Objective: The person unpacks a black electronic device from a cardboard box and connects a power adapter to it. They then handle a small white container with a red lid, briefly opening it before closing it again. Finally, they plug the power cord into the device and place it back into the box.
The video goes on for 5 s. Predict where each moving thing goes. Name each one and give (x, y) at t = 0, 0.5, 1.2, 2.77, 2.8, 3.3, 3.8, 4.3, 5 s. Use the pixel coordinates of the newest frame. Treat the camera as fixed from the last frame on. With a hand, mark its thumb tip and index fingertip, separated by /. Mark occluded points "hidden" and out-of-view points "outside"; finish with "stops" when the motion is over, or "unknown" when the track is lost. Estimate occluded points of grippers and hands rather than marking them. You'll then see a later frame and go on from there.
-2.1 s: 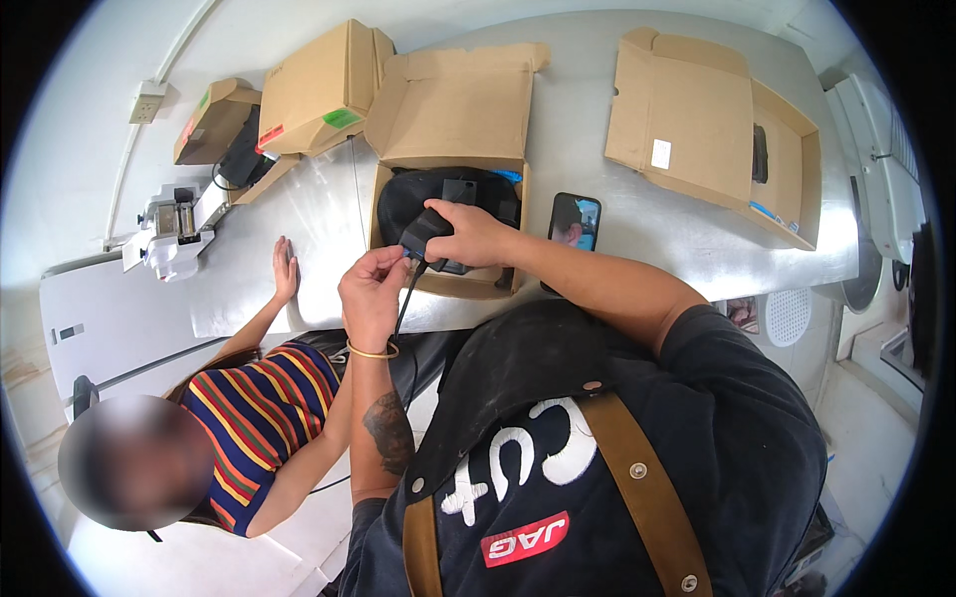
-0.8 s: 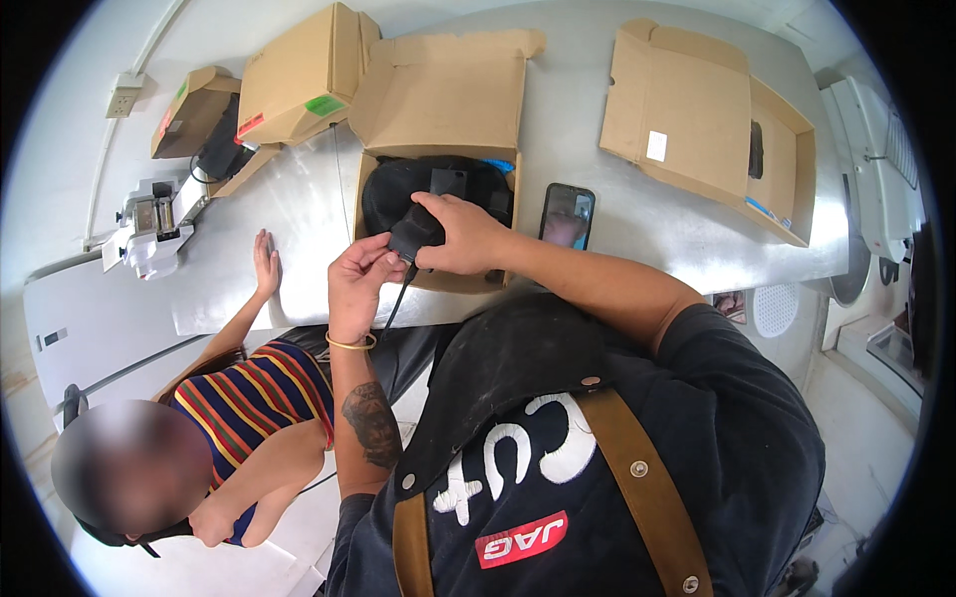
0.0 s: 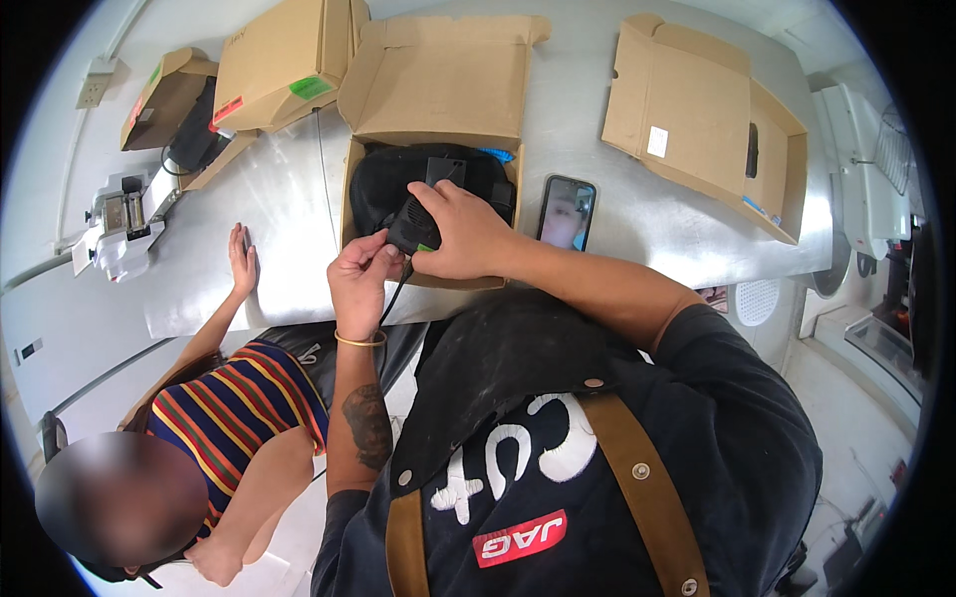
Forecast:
black electronic device with green label: (415, 227) (419, 231) (422, 235) (398, 238) (394, 244) (437, 218) (441, 218) (436, 223) (476, 198)
black mesh cap with straps: (393, 176) (393, 176) (393, 176) (393, 176) (393, 176) (393, 176) (393, 176) (387, 175) (379, 212)
black power cable: (391, 301) (390, 304) (395, 298) (391, 319) (388, 325) (395, 300) (393, 300) (393, 300) (358, 284)
left hand: (390, 249)/(388, 235) (391, 254)/(392, 237) (398, 255)/(397, 241) (380, 264)/(378, 244) (380, 268)/(378, 249) (410, 238)/(410, 217) (402, 235)/(393, 196) (376, 207)/(378, 192) (299, 200)/(287, 183)
right hand: (422, 255)/(418, 185) (424, 259)/(419, 188) (424, 268)/(423, 195) (419, 284)/(401, 224) (417, 287)/(399, 228) (447, 254)/(435, 185) (546, 226)/(523, 173) (469, 217)/(425, 192) (500, 225)/(493, 161)

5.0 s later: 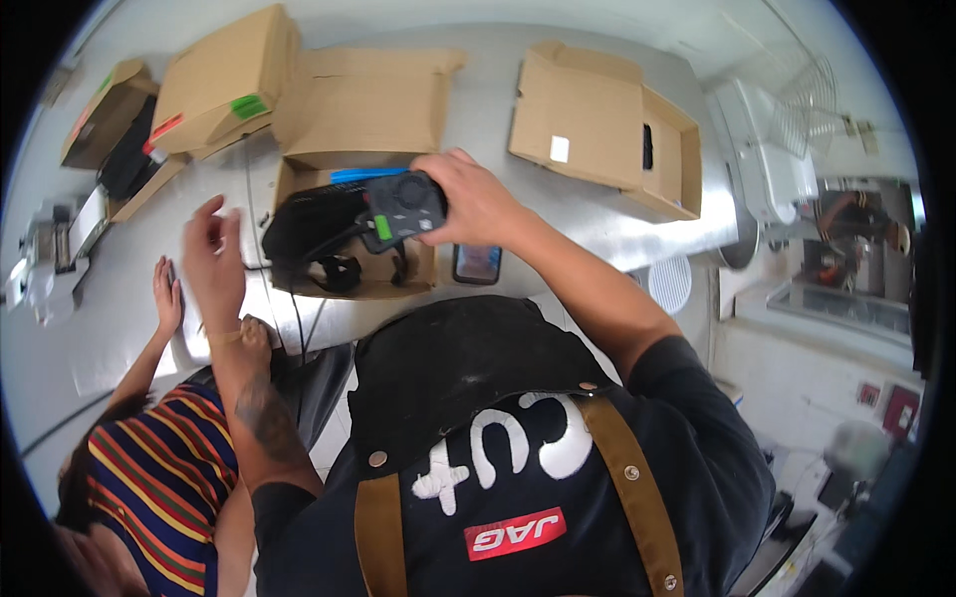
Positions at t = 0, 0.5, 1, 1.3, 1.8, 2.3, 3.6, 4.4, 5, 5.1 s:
black electronic device with green label: (402, 206) (363, 188) (348, 192) (345, 190) (347, 190) (341, 190) (432, 231) (454, 233) (460, 248) (453, 252)
black mesh cap with straps: (311, 224) (301, 215) (299, 210) (297, 209) (293, 210) (290, 213) (285, 246) (326, 244) (345, 247) (348, 250)
black power cable: (294, 296) (287, 277) (277, 280) (275, 278) (274, 275) (272, 284) (299, 291) (339, 285) (354, 307) (351, 318)
left hand: (233, 215)/(221, 200) (480, 299)/(478, 249) (479, 295)/(459, 246) (474, 301)/(474, 272) (476, 299)/(478, 269) (478, 299)/(489, 269) (181, 172)/(218, 175) (304, 252)/(288, 253) (344, 272)/(328, 259) (342, 280)/(321, 265)
right hand: (425, 231)/(416, 170) (393, 212)/(379, 158) (381, 213)/(361, 157) (380, 214)/(360, 157) (379, 213)/(361, 159) (373, 214)/(356, 155) (454, 256)/(450, 196) (473, 252)/(466, 194) (473, 261)/(468, 205) (465, 260)/(456, 205)

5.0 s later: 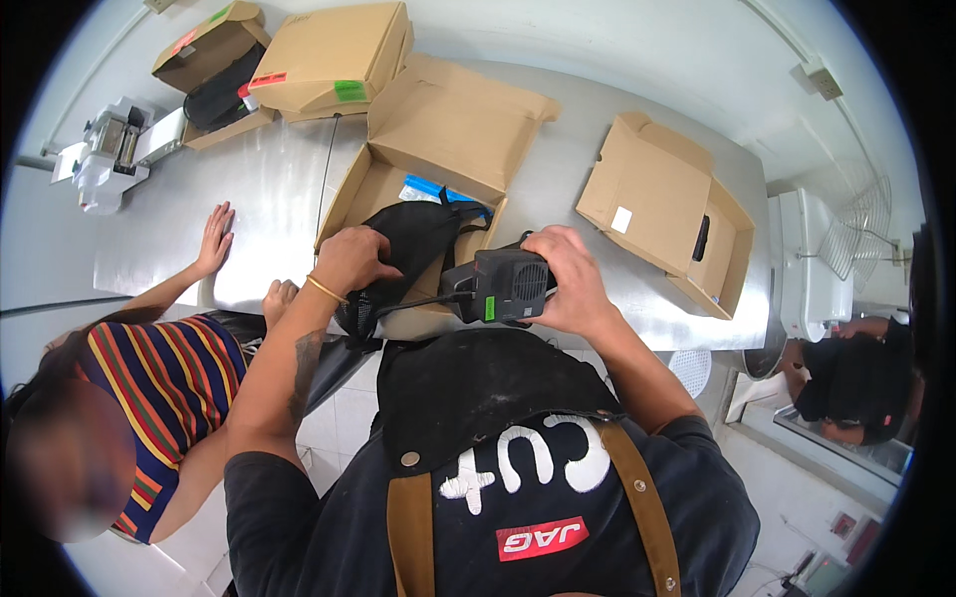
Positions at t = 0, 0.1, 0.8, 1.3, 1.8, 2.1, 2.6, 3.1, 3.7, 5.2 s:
black electronic device with green label: (508, 285) (501, 286) (490, 276) (430, 248) (397, 241) (385, 227) (389, 245) (388, 250) (388, 250) (368, 244)
black mesh cap with straps: (400, 249) (402, 253) (373, 213) (394, 189) (391, 194) (370, 207) (379, 212) stops
black power cable: (397, 306) (391, 314) (368, 309) (322, 304) (310, 300) (309, 326) hidden hidden hidden (308, 284)
left hand: (392, 272)/(381, 255) (388, 278)/(373, 258) (320, 210)/(314, 211) (363, 199)/(371, 199) (348, 220)/(348, 206) (350, 276)/(332, 210) (369, 279)/(355, 224) (369, 282)/(357, 229) (369, 282)/(356, 229) (351, 280)/(329, 250)
right hand: (516, 300)/(527, 247) (508, 297)/(517, 245) (499, 281)/(510, 230) (436, 265)/(444, 209) (418, 266)/(414, 210) (404, 265)/(407, 213) (413, 266)/(402, 217) (415, 267)/(401, 218) (415, 267)/(401, 217) (643, 305)/(656, 293)

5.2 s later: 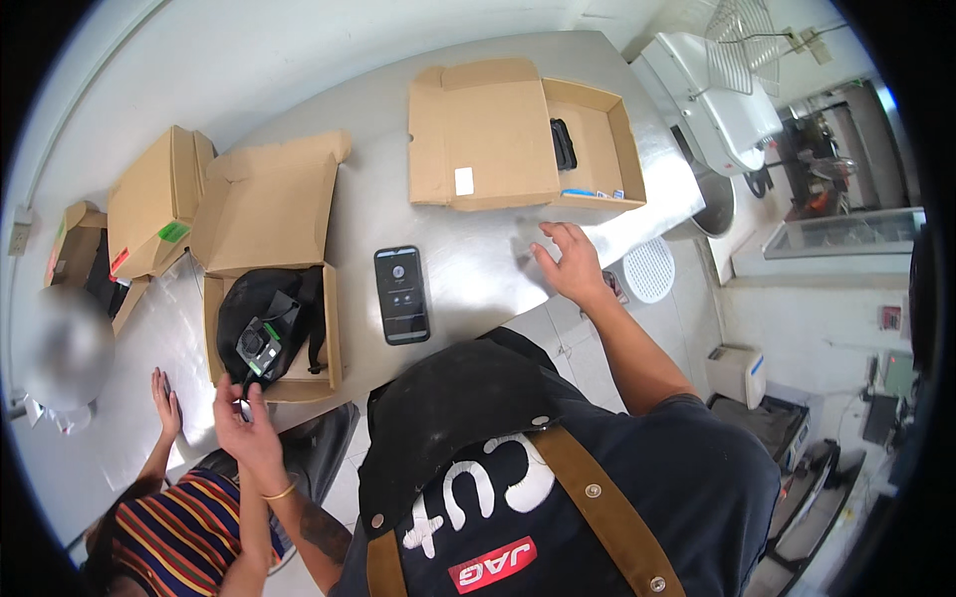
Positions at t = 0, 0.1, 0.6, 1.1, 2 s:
cardboard box with white sticker: (523, 137) (523, 137) (523, 137) (523, 137) (548, 122)
small black oblong case: (563, 145) (563, 145) (547, 125) (571, 130) (581, 151)
left hand: (256, 389)/(227, 376) (304, 387)/(280, 371) (424, 411)/(399, 398) (413, 467)/(401, 469) (508, 158)/(485, 132)
right hand: (536, 247)/(544, 226) (552, 218)/(558, 201) (539, 141)/(554, 110) (567, 130)/(591, 111) (587, 222)/(603, 192)

